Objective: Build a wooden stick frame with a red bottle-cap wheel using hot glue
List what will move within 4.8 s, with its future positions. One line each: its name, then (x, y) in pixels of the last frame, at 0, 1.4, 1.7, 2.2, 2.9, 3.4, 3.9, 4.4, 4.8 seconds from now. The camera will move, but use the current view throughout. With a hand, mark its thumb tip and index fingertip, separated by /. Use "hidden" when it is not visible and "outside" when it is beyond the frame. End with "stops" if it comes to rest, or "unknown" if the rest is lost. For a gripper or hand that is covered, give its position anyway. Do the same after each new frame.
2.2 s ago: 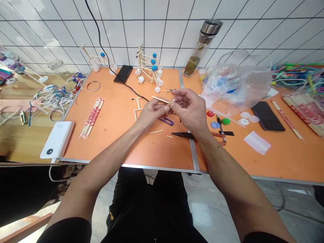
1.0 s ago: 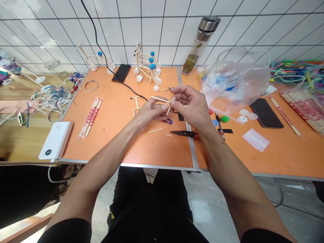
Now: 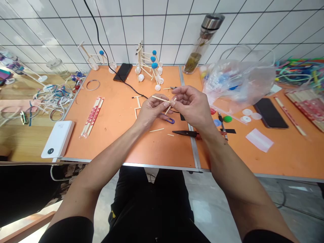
short wooden stick: (170, 106) (174, 103) (175, 108) (169, 109) (167, 106) (170, 97) (169, 97) (165, 99) (165, 100)
left hand: (175, 102)/(167, 101) (164, 93)/(158, 97) (163, 95)/(158, 98) (169, 106)/(163, 108) (162, 102)/(159, 106) (170, 100)/(163, 104) (163, 106)/(165, 103) (165, 103)/(166, 103) (164, 103)/(166, 103)
right hand: (167, 103)/(173, 94) (167, 99)/(171, 91) (169, 96)/(171, 95) (164, 102)/(167, 97) (162, 105)/(163, 103) (164, 98)/(170, 101) (166, 97)/(169, 102) (167, 104)/(166, 104) (167, 104)/(165, 105)

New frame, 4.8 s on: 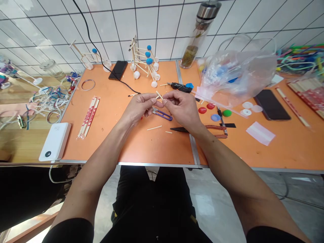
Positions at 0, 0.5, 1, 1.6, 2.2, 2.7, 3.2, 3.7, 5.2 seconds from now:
left hand: (160, 100)/(162, 99) (159, 99)/(161, 98) (159, 100)/(159, 100) (158, 100)/(157, 100) (159, 100)/(157, 102) (158, 100)/(157, 101) (158, 99)/(157, 100) (160, 99)/(156, 101) (158, 100)/(155, 102)

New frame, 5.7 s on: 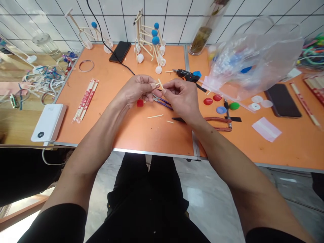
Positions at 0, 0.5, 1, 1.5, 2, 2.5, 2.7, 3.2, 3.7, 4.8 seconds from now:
short wooden stick: (156, 86) (154, 89) (154, 90) (153, 90) (154, 89) (150, 83) (147, 79) (149, 77) (149, 78) (142, 69)
short wooden stick: (161, 86) (159, 91) (158, 92) (158, 92) (158, 92) (162, 89) (157, 99) (156, 114) stops
black hot glue gun: (188, 76) (188, 76) (188, 76) (188, 76) (188, 76) (188, 76) (188, 76) (187, 78) (185, 78) (190, 56)
left hand: (160, 87)/(157, 88) (159, 91)/(154, 90) (159, 92)/(154, 90) (156, 93)/(155, 91) (157, 91)/(155, 90) (156, 84)/(151, 85) (154, 77)/(148, 79) (156, 75)/(150, 78) (157, 76)/(151, 78) (150, 64)/(145, 68)
right hand: (157, 89)/(161, 92) (153, 96)/(162, 96) (152, 97)/(160, 96) (151, 97)/(160, 96) (152, 95)/(160, 95) (161, 95)/(163, 95) (163, 104)/(162, 106) (188, 83)/(191, 81) (187, 86)/(192, 77) (182, 62)/(183, 69)

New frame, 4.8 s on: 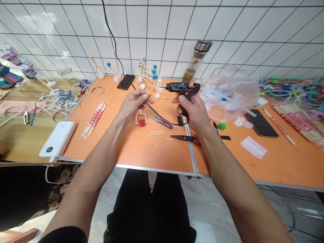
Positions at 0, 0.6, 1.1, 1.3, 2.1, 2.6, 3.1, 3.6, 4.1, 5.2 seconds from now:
black hot glue gun: (182, 90) (177, 92) (177, 92) (177, 92) (177, 92) (177, 92) (177, 92) (192, 90) (187, 102) (181, 106)
right hand: (177, 95)/(177, 98) (175, 97)/(173, 105) (175, 97)/(173, 107) (176, 96)/(173, 107) (176, 96)/(175, 108) (176, 96)/(175, 107) (176, 97)/(175, 108) (185, 93)/(188, 98) (183, 106)/(184, 103) (164, 128)/(164, 133)

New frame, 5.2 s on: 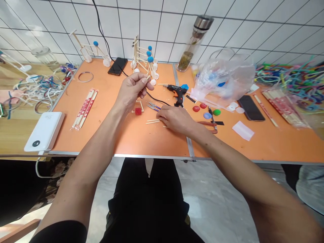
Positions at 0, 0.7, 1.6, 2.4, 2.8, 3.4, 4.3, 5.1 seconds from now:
short wooden stick: (146, 80) (147, 81) (144, 83) (143, 82) (145, 82) (146, 83) (146, 83) (142, 88)

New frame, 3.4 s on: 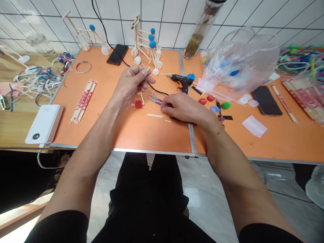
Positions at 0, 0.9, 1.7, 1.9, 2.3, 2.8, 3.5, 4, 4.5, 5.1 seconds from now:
short wooden stick: (146, 72) (146, 72) (142, 78) (141, 77) (140, 75) (141, 76) (145, 79) (154, 83) stops
short wooden stick: (155, 115) (155, 115) (152, 115) (153, 116) (158, 100) (176, 85) (167, 88) (160, 84) (159, 85) (158, 86)
left hand: (152, 66)/(149, 74) (152, 66)/(149, 74) (152, 68)/(146, 74) (151, 67)/(145, 74) (149, 64)/(143, 72) (150, 65)/(146, 71) (154, 69)/(148, 75) (163, 73)/(157, 79) (165, 73)/(157, 82) (162, 75)/(157, 82)
right hand: (164, 109)/(164, 113) (165, 111)/(164, 115) (159, 113)/(158, 116) (159, 114)/(158, 117) (164, 103)/(163, 107) (168, 88)/(176, 90) (160, 91)/(167, 92) (152, 83)/(159, 88) stops

